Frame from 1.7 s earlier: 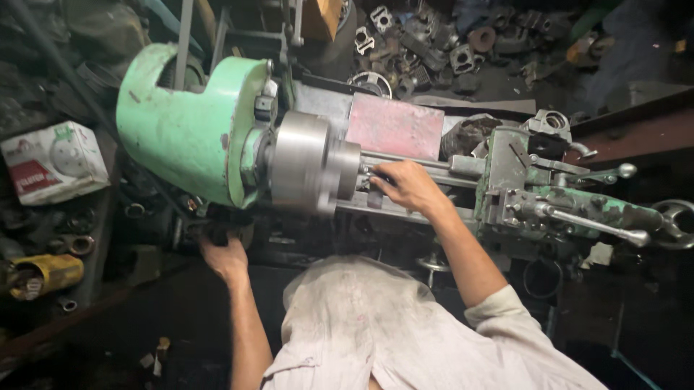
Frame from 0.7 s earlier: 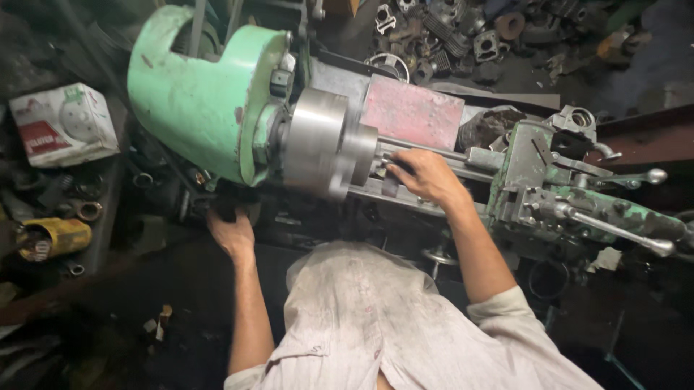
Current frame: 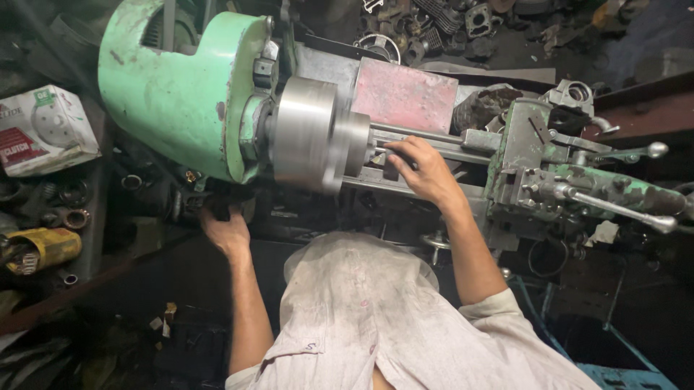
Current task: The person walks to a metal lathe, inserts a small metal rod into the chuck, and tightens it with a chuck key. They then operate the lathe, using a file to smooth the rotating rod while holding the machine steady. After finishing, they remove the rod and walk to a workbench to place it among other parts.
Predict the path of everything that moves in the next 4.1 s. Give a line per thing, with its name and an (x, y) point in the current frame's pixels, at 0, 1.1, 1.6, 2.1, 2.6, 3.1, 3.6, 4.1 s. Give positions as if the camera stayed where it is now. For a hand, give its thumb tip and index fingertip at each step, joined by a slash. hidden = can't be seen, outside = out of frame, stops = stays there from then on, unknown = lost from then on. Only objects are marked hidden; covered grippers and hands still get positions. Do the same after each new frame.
grey-green piece of emery paper: hidden hidden hidden hidden hidden (385, 206) (394, 158) (394, 166)
left hand: (235, 201)/(217, 195) (233, 198)/(216, 195) (248, 211)/(207, 192) (249, 211)/(218, 198) (248, 208)/(220, 200) (253, 204)/(209, 192) (251, 204)/(205, 189) (245, 202)/(213, 190)
right hand: (390, 159)/(388, 146) (387, 156)/(389, 145) (348, 215)/(356, 202) (299, 212)/(299, 200) (307, 214)/(315, 195) (386, 214)/(385, 197) (390, 156)/(393, 145) (397, 152)/(399, 144)

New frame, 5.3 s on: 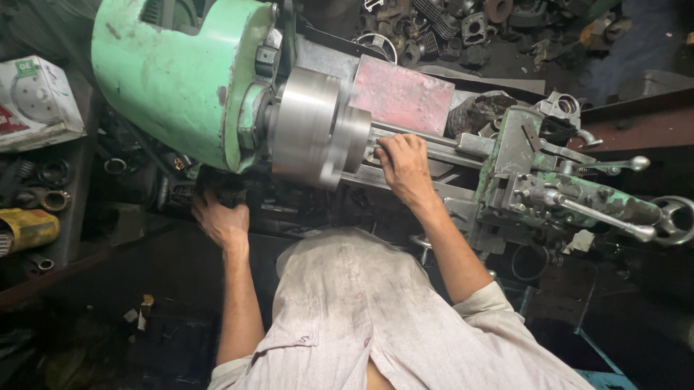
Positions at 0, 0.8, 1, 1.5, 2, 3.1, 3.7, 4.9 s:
left hand: (243, 192)/(207, 183) (241, 192)/(209, 183) (238, 193)/(209, 182) (241, 190)/(206, 182) (239, 189)/(196, 185) (241, 185)/(187, 185) stops

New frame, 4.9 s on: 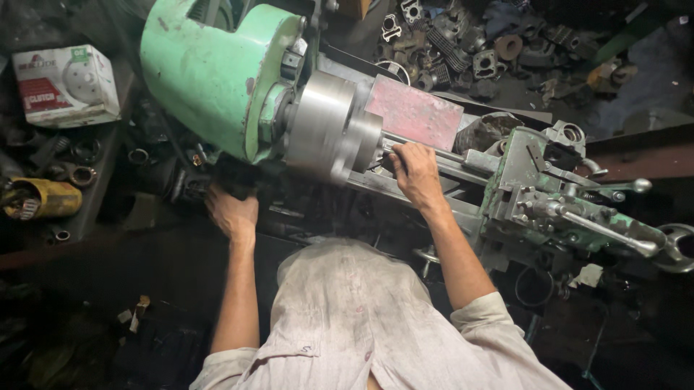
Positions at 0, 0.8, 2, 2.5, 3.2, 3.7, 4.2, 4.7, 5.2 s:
metal chuck key: hidden hidden (376, 231) (386, 217) (388, 203) (392, 182) (363, 151) (362, 165) (376, 146)
grey-green piece of emery paper: (389, 161) (325, 220) hidden hidden hidden hidden hidden hidden hidden
round steel lathe chuck: (322, 126) (322, 126) (322, 126) (322, 126) (322, 126) (324, 110) (319, 124) (320, 114) (321, 113)
left hand: (256, 185)/(211, 177) (256, 195)/(219, 171) (234, 191)/(214, 171) (231, 192)/(210, 173) (304, 172)/(297, 156) (354, 165)/(357, 117) (352, 89)/(352, 78) (355, 168)/(361, 156) (357, 143)/(368, 127)
right hand: (391, 157)/(394, 149) (337, 197)/(336, 210) (372, 234)/(375, 225) (390, 221)/(388, 216) (382, 211)/(385, 204) (389, 193)/(393, 187) (355, 157)/(363, 143) (359, 183)/(365, 154) (378, 154)/(378, 147)

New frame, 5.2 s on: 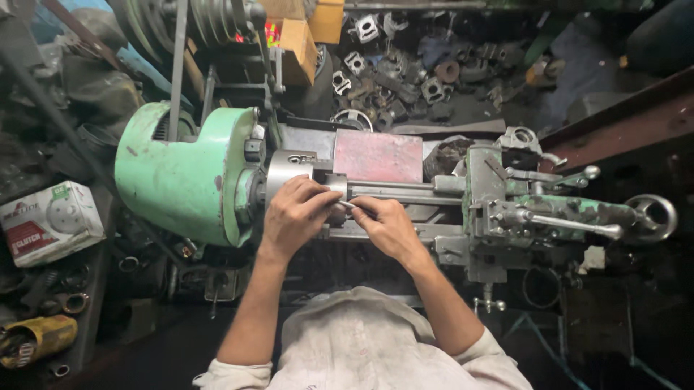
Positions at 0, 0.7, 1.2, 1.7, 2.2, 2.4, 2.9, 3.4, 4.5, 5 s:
small metal rod: hidden hidden hidden hidden (351, 187) (364, 201) (431, 217) (437, 216) (378, 236) (381, 251)
metal chuck key: (349, 205) (364, 216) (359, 206) (351, 186) (351, 176) (368, 239) (339, 277) hidden hidden hidden
left hand: (331, 208)/(336, 192) (344, 214)/(334, 203) (345, 210)/(333, 198) (341, 202)/(328, 194) (338, 197)/(328, 195) (360, 245)/(351, 241) (328, 278)/(328, 270) (365, 276)/(370, 259) (375, 241)/(374, 240) (379, 248)/(378, 241)
right hand: (353, 211)/(352, 204) (421, 225)/(417, 213) (427, 182)/(424, 171) (401, 151)/(399, 143) (360, 198)/(354, 187) (371, 196)/(368, 183) (435, 213)/(433, 203) (449, 216)/(443, 207) (382, 241)/(381, 234) (391, 262)/(392, 252)

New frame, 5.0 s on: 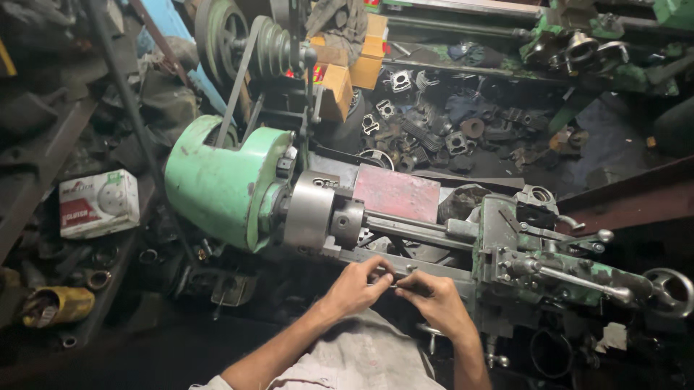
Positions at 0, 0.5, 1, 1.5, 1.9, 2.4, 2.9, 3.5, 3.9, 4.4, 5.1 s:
small metal rod: (390, 282) (380, 293) (371, 304) (380, 321) (387, 324) (329, 355) outside outside outside outside outside
left hand: (389, 278)/(389, 272) (379, 289)/(380, 294) (365, 286)/(374, 296) (376, 292)/(387, 304) (377, 305)/(391, 309) (328, 359)/(333, 345) outside outside outside outside outside
right hand: (399, 294)/(401, 285) (369, 314)/(372, 304) (367, 312)/(369, 308) (372, 326)/(376, 315) (387, 332)/(388, 315) (361, 330)/(358, 318) outside outside outside outside outside

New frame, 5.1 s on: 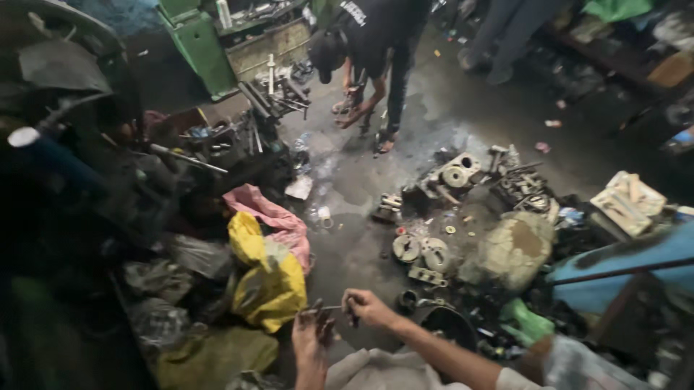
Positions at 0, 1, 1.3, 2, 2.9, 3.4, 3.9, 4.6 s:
small metal rod: (330, 309) (351, 132) (356, 101) (398, 49) (505, 21) outside outside (522, 2)
left hand: (306, 307)/(311, 302) (341, 123)/(342, 126) (350, 94)/(357, 100) (397, 36)/(403, 44) (504, 17)/(508, 22) outside outside (519, 1)/(526, 2)
right hand: (342, 298)/(342, 309) (362, 134)/(359, 137) (368, 106)/(364, 108) (400, 60)/(398, 58) (500, 25)/(502, 26) (517, 5)/(521, 5) (502, 60)/(505, 64) (503, 55)/(499, 60)

